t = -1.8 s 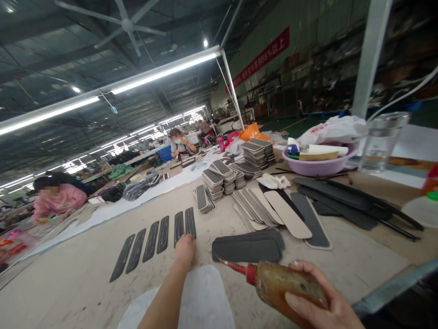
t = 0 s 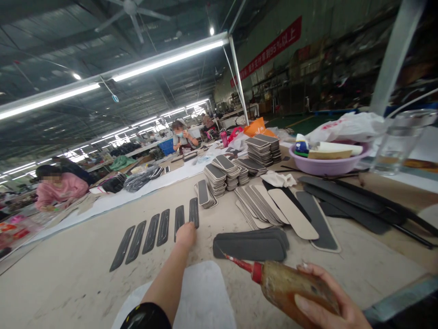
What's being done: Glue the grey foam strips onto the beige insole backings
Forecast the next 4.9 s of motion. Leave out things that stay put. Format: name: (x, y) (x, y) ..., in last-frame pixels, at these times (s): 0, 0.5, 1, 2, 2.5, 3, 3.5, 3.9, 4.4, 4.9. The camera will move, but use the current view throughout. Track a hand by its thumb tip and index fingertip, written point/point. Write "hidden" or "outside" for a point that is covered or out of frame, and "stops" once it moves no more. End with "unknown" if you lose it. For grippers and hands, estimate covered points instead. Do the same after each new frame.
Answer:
amber glue bottle with red nozzle: hidden (295, 288) (299, 290) outside outside outside (274, 311) outside outside outside
dark grey foam strip: hidden hidden (245, 246) outside (220, 322) stops
left hand: (197, 228)/(193, 230) (192, 232)/(193, 231) (224, 259)/(228, 256) outside outside stops

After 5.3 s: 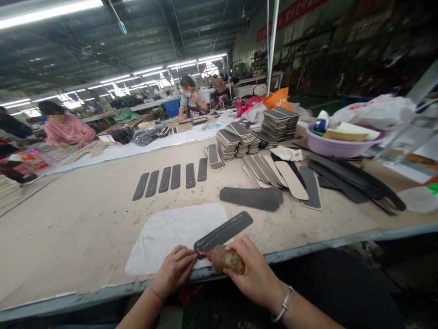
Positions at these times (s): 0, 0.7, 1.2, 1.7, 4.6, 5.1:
amber glue bottle with red nozzle: (225, 260) (271, 227) (278, 231) (269, 235) hidden hidden
dark grey foam strip: (223, 233) (227, 234) (229, 234) (225, 231) (105, 205) (119, 197)
left hand: (193, 262)/(201, 257) (193, 261)/(200, 257) (194, 262)/(201, 258) (194, 262)/(201, 257) (105, 221)/(107, 224) (121, 213)/(124, 214)
right hand: (232, 269)/(227, 253) (274, 233)/(277, 220) (281, 237)/(283, 223) (272, 242)/(274, 227) unknown

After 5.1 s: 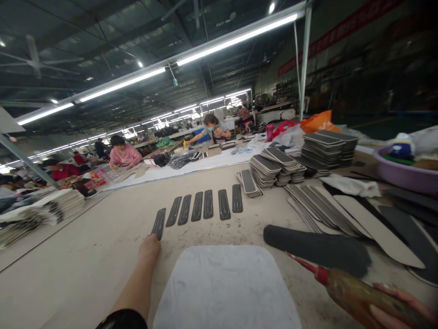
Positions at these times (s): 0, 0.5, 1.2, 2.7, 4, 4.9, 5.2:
amber glue bottle with red nozzle: hidden (391, 304) hidden outside outside outside outside

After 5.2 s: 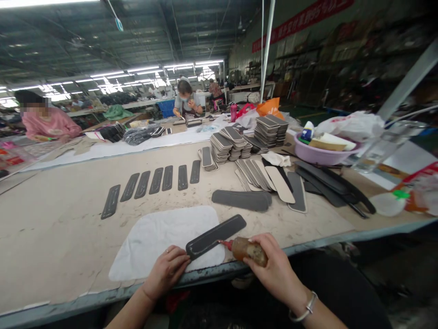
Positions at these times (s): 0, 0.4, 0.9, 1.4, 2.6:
amber glue bottle with red nozzle: (247, 250) (262, 239) (246, 242) (264, 228) (271, 234)
right hand: (250, 258)/(250, 244) (264, 244)/(266, 232) (252, 251)/(250, 237) (266, 233)/(270, 222) (272, 239)/(277, 227)

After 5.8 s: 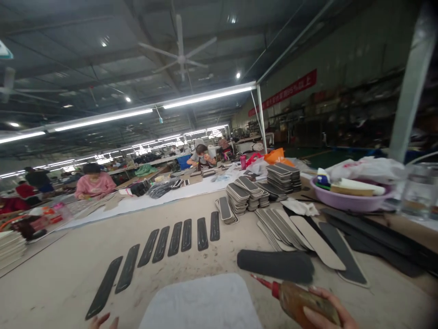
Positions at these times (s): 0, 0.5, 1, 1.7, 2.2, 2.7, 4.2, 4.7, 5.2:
amber glue bottle with red nozzle: hidden (334, 308) (367, 314) (365, 298) (352, 297) (337, 318) outside outside outside
dark grey foam strip: hidden hidden hidden (276, 265) (275, 264) hidden outside outside outside

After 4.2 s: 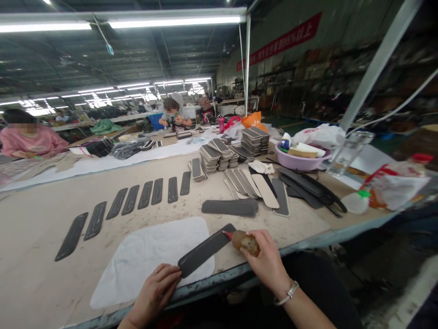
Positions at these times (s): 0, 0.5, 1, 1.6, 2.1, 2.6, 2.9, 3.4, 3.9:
amber glue bottle with red nozzle: (244, 242) (236, 248) (208, 272) (239, 256) (237, 253) (246, 244) (253, 235) (257, 240) (245, 245)
right hand: (247, 247)/(247, 235) (238, 255)/(240, 242) (214, 279)/(211, 264) (243, 263)/(242, 249) (241, 261)/(240, 247) (248, 251)/(247, 238) (256, 240)/(258, 229) (259, 245)/(260, 232) (250, 252)/(249, 238)

